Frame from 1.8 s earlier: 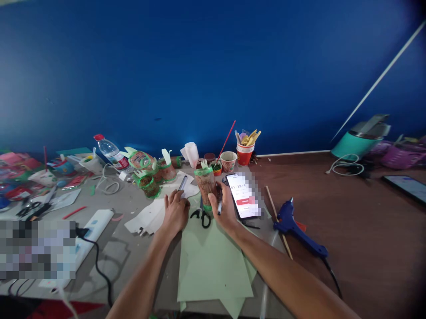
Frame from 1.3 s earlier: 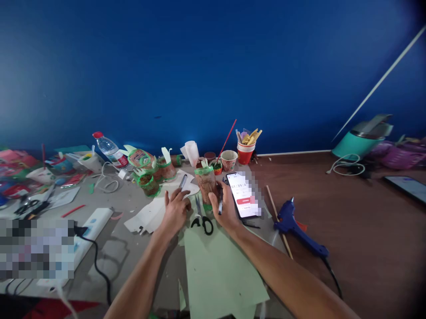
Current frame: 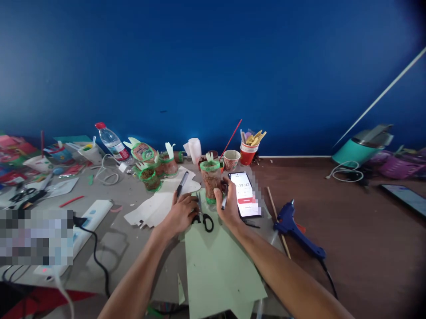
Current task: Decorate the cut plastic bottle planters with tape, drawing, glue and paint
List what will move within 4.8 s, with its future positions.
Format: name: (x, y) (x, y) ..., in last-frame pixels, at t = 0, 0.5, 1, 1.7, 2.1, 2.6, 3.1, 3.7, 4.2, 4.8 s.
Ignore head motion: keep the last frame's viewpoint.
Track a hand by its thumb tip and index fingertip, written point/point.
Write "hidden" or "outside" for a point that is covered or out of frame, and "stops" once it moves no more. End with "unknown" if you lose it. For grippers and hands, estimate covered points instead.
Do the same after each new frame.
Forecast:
brown bottle planter with green trim: (212, 183) (201, 186) (174, 179) (178, 177) (171, 176) (169, 176) (157, 177) (163, 173) stops
black and clear pen: (224, 200) (221, 207) (204, 212) (205, 208) (205, 207) (210, 204) (211, 205) (211, 205) (209, 207) (214, 203)
left hand: (195, 210)/(200, 212) (202, 206)/(197, 188) (183, 189)/(171, 178) (184, 188)/(173, 178) (180, 187)/(169, 179) (177, 187)/(165, 179) (170, 185)/(159, 180) (165, 186)/(147, 178) (200, 202)/(203, 199) (198, 198)/(196, 194)
right hand: (217, 189)/(223, 178) (209, 198)/(212, 184) (207, 205)/(197, 198) (205, 205)/(199, 203) (206, 207)/(198, 202) (213, 201)/(203, 194) (214, 201)/(204, 192) (214, 201)/(204, 192) (207, 201)/(202, 194) (211, 198)/(206, 189)

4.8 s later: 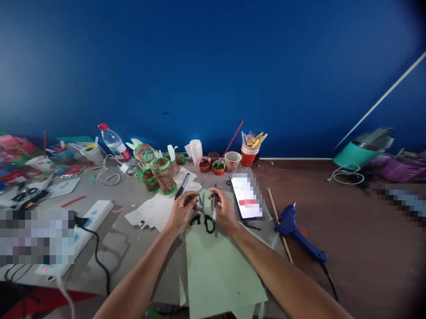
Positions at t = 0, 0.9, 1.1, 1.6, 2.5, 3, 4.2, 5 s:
black-handled scissors: (203, 216) (203, 216) (203, 216) (203, 216) (200, 212) (203, 202) (197, 200) (201, 206)
black and clear pen: (215, 204) (214, 199) (213, 199) (214, 191) (208, 193) stops
left hand: (199, 199)/(197, 195) (194, 198)/(193, 192) (194, 198)/(193, 193) (194, 197)/(192, 192) (193, 198)/(192, 193) (193, 195)/(190, 190) (195, 197)/(190, 196) (193, 196)/(188, 192)
right hand: (212, 199)/(207, 191) (217, 204)/(205, 193) (217, 202)/(204, 194) (214, 199)/(207, 195) (203, 216)/(202, 214) (207, 206)/(205, 199) (204, 203)/(202, 204) (196, 215)/(196, 201)

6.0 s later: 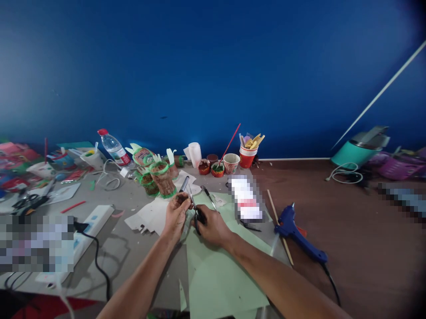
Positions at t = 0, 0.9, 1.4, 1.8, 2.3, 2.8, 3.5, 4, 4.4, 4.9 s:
small paper cutout: (190, 200) (191, 200) (191, 200) (190, 199) (187, 197) stops
left hand: (192, 199)/(187, 196) (192, 199)/(188, 196) (193, 200)/(188, 196) (190, 199)/(185, 195) (188, 197)/(182, 194) (183, 194)/(178, 192) (189, 196)/(187, 199) (189, 197)/(189, 201) (188, 197)/(187, 201) (186, 195)/(184, 199)
right hand: (195, 221)/(192, 210) (196, 220)/(192, 212) (196, 220)/(193, 213) (195, 220)/(193, 213) (194, 220)/(192, 216) (193, 222)/(192, 220) (194, 220)/(193, 216) (195, 221)/(193, 217) (195, 221)/(193, 218) (194, 218)/(194, 214)

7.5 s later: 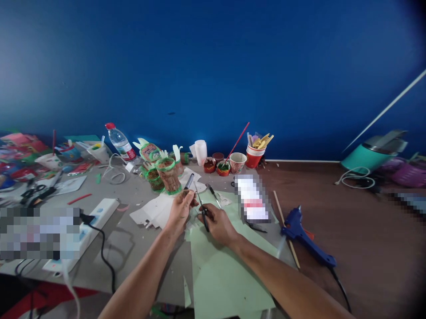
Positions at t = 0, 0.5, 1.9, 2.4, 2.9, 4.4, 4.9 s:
black-handled scissors: (202, 210) (200, 212) (199, 216) (218, 200) (217, 200) (214, 203) (214, 205)
right hand: (200, 216)/(198, 212) (198, 219)/(196, 216) (199, 226)/(195, 214) (212, 201)/(213, 195) (212, 201)/(212, 195) (210, 201)/(210, 195) (208, 208)/(208, 196)

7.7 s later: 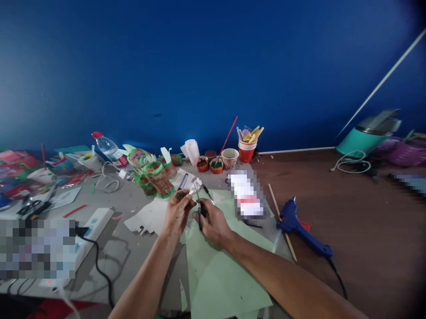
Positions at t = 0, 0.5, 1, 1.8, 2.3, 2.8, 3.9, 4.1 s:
small paper cutout: (194, 188) (185, 190) (187, 186) (194, 187) (194, 189) (193, 189) (182, 196) (185, 198)
left hand: (192, 196)/(187, 192) (186, 193)/(178, 189) (188, 195)/(183, 190) (193, 196)/(188, 192) (191, 196)/(188, 192) (190, 196)/(183, 191) (182, 191)/(177, 191) (186, 195)/(181, 193)
right hand: (197, 214)/(195, 202) (194, 221)/(192, 213) (195, 220)/(192, 214) (195, 216)/(192, 210) (193, 216)/(192, 214) stops

